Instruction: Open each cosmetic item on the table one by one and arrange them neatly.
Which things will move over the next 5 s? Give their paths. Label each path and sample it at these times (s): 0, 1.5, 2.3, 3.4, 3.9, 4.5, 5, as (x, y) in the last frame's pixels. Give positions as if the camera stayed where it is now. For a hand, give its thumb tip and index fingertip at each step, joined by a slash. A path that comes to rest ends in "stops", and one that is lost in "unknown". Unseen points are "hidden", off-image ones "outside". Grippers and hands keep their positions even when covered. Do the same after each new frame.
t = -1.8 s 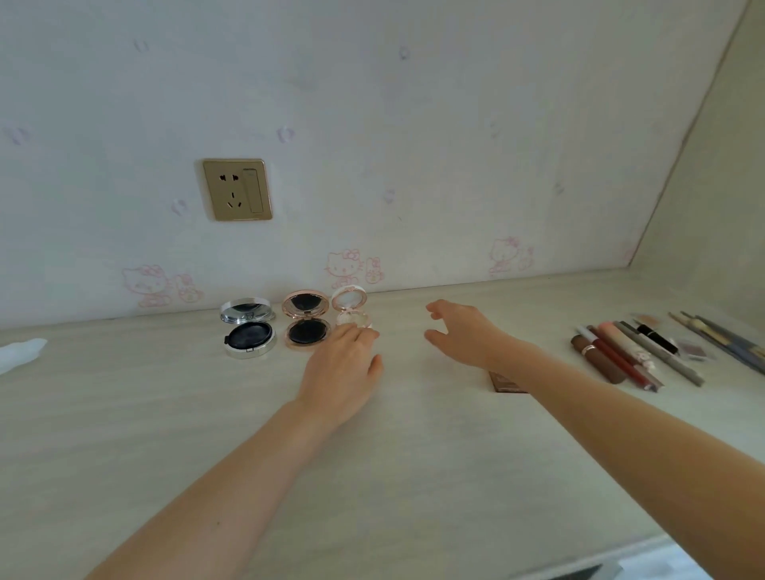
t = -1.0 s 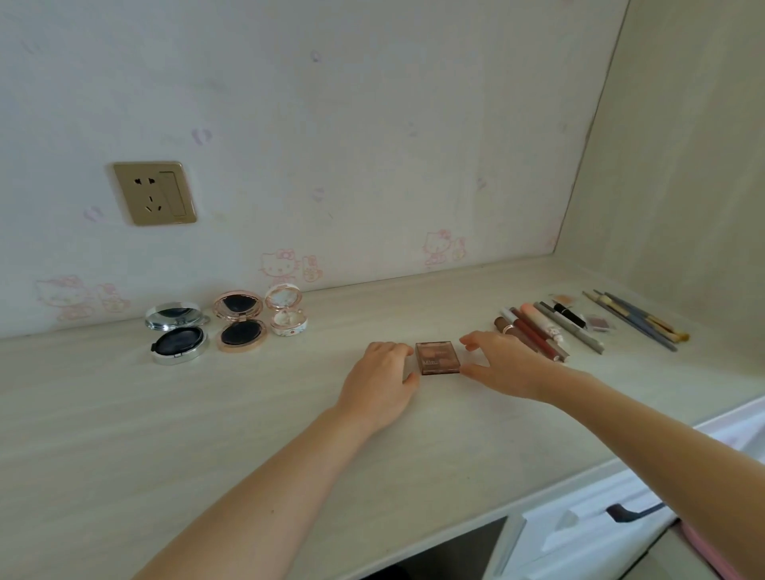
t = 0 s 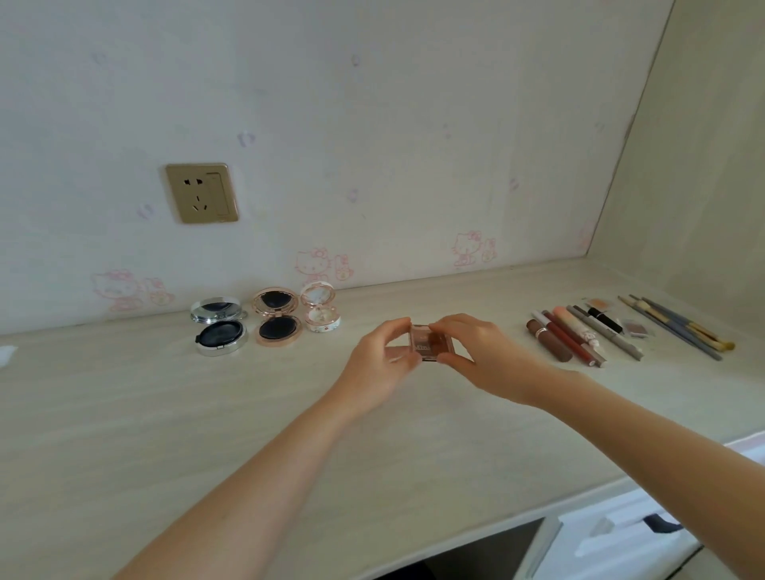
brown four-pan eyeshadow palette: (430, 342) (241, 410) (254, 443) (249, 439) (247, 445) (250, 442) (219, 386)
left hand: (418, 351)/(411, 320) (221, 397)/(255, 400) (250, 468)/(255, 432) (251, 463)/(248, 431) (248, 463)/(250, 433) (250, 461)/(248, 427) (208, 404)/(217, 377)
right hand: (437, 353)/(427, 329) (253, 392)/(243, 379) (251, 401)/(260, 408) (275, 399)/(275, 356) (273, 439)/(271, 401) (271, 456)/(282, 380) (241, 399)/(247, 344)

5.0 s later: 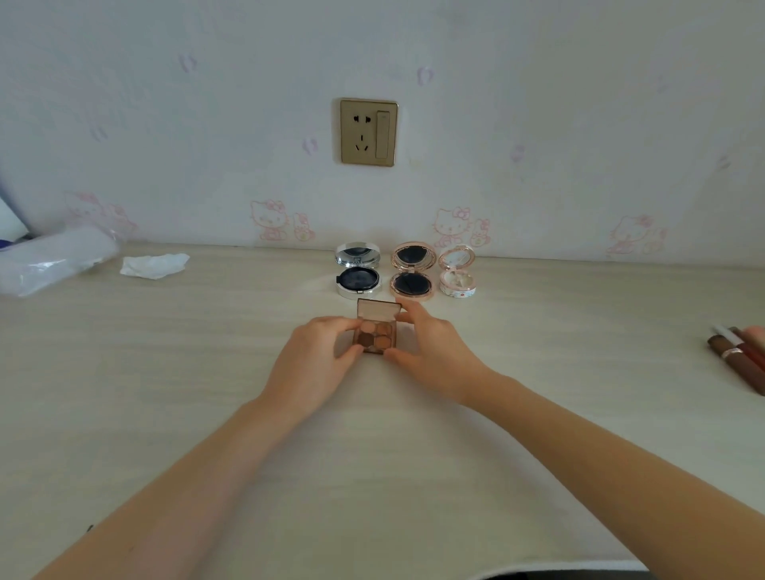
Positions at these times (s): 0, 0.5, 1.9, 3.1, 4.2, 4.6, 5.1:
brown four-pan eyeshadow palette: (377, 331) (356, 311) stops
orange eyeshadow in clear case: outside outside outside outside (726, 313) (602, 344) (497, 357)
left hand: (357, 345)/(366, 321) (334, 323)/(344, 311) (651, 362)/(656, 346) outside (710, 300)/(714, 312) (599, 333)/(619, 341) (491, 363)/(500, 349)
right hand: (387, 348)/(394, 294) (369, 323)/(373, 283) outside outside (748, 303)/(742, 295) (612, 335)/(592, 318) (487, 364)/(493, 339)

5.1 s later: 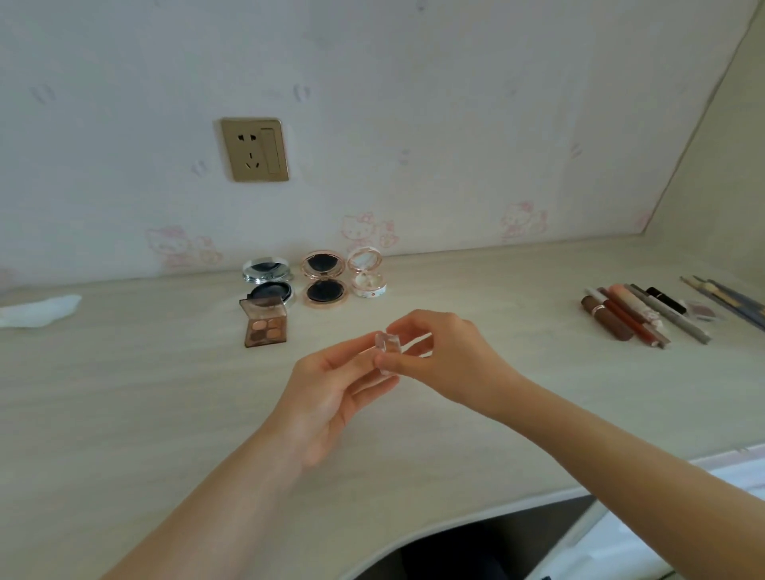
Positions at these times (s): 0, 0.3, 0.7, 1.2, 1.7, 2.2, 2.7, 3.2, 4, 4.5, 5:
orange eyeshadow in clear case: (387, 347) (379, 355) (373, 359) (366, 362) (358, 351) (360, 352) (340, 372) (338, 375) (338, 376) (330, 348) (330, 323)
left hand: (380, 353)/(391, 339) (374, 364)/(380, 343) (351, 343)/(367, 344) (359, 357)/(374, 356) (344, 347)/(362, 341) (348, 361)/(350, 335) (327, 380)/(328, 365) (330, 394)/(328, 382) (327, 390)/(328, 376) (316, 353)/(318, 354) (306, 345)/(307, 344)
right hand: (374, 355)/(383, 331) (367, 367)/(373, 342) (380, 381)/(366, 331) (360, 378)/(350, 339) (373, 354)/(364, 320) (395, 334)/(377, 318) (358, 341)/(343, 336) (341, 346)/(329, 344) (353, 379)/(356, 334) (344, 349)/(346, 309) (341, 325)/(343, 293)

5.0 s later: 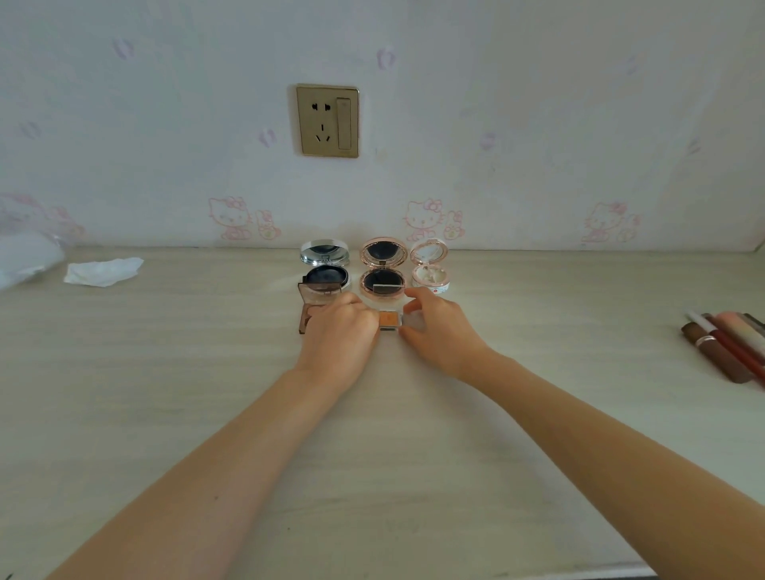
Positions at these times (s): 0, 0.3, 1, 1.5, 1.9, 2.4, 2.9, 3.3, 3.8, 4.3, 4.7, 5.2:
mauve eyeshadow in clear case: outside outside outside outside outside outside outside outside outside (548, 363) (484, 364) (473, 370)
left hand: (361, 338)/(362, 337) (358, 349)/(359, 343) (398, 373)/(405, 357) (601, 394)/(605, 369) outside outside outside outside outside (531, 353)/(551, 354) (473, 370)/(481, 344) (463, 381)/(466, 353)
right hand: (401, 321)/(406, 286) (403, 319)/(405, 288) (466, 359)/(462, 323) (694, 402)/(680, 355) outside outside outside outside outside (550, 390)/(557, 330) (458, 385)/(479, 319) (450, 396)/(465, 334)

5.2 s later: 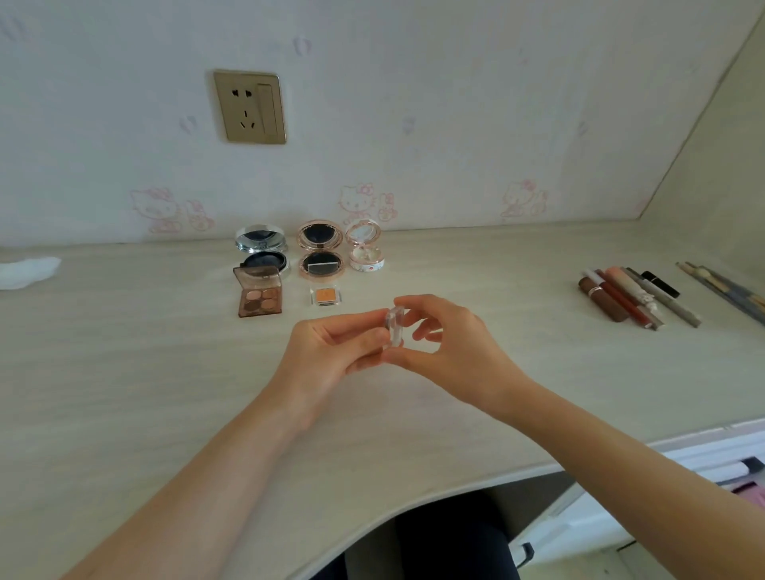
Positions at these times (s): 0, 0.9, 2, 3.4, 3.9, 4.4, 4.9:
mauve eyeshadow in clear case: (396, 326) (391, 320) (386, 325) (382, 343) (383, 343) (384, 344) (381, 319)
left hand: (386, 336)/(391, 313) (386, 334)/(384, 310) (384, 321)/(391, 327) (371, 352)/(369, 349) (371, 354)/(369, 352) (371, 355)/(374, 349) (366, 331)/(366, 330)
right hand: (378, 351)/(389, 298) (382, 349)/(389, 294) (378, 345)/(376, 295) (386, 319)/(380, 316) (387, 309)/(377, 311) (391, 357)/(399, 309) (388, 325)/(393, 288)

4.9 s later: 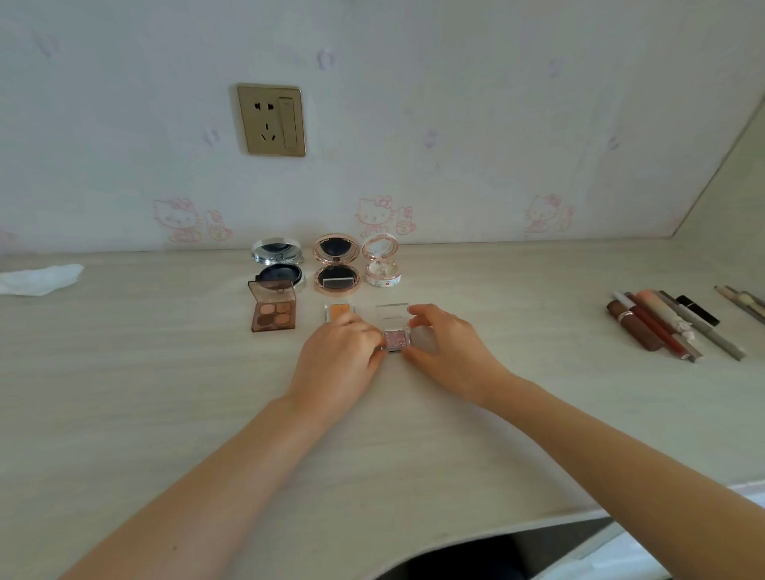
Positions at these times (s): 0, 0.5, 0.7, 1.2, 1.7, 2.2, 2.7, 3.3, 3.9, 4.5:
mauve eyeshadow in clear case: (396, 338) (389, 308) stops
brown lip gloss tube: (633, 325) (633, 325) (633, 325) (633, 325) (633, 325) (633, 325) (633, 325) (636, 324) (640, 312) (547, 330)
left hand: (380, 351)/(380, 350) (368, 327)/(367, 327) (367, 325)/(367, 327) (372, 324)/(370, 325) (422, 339)/(425, 335) (573, 356)/(574, 353) (632, 323)/(627, 324) (617, 300)/(608, 294) (614, 293)/(607, 291) (513, 323)/(507, 317)
right hand: (403, 345)/(409, 306) (395, 312)/(401, 279) (396, 312)/(402, 279) (400, 315)/(405, 281) (472, 329)/(468, 289) (648, 372)/(641, 333) (706, 337)/(693, 319) (653, 340)/(659, 334) (661, 332)/(654, 322) (579, 341)/(568, 314)

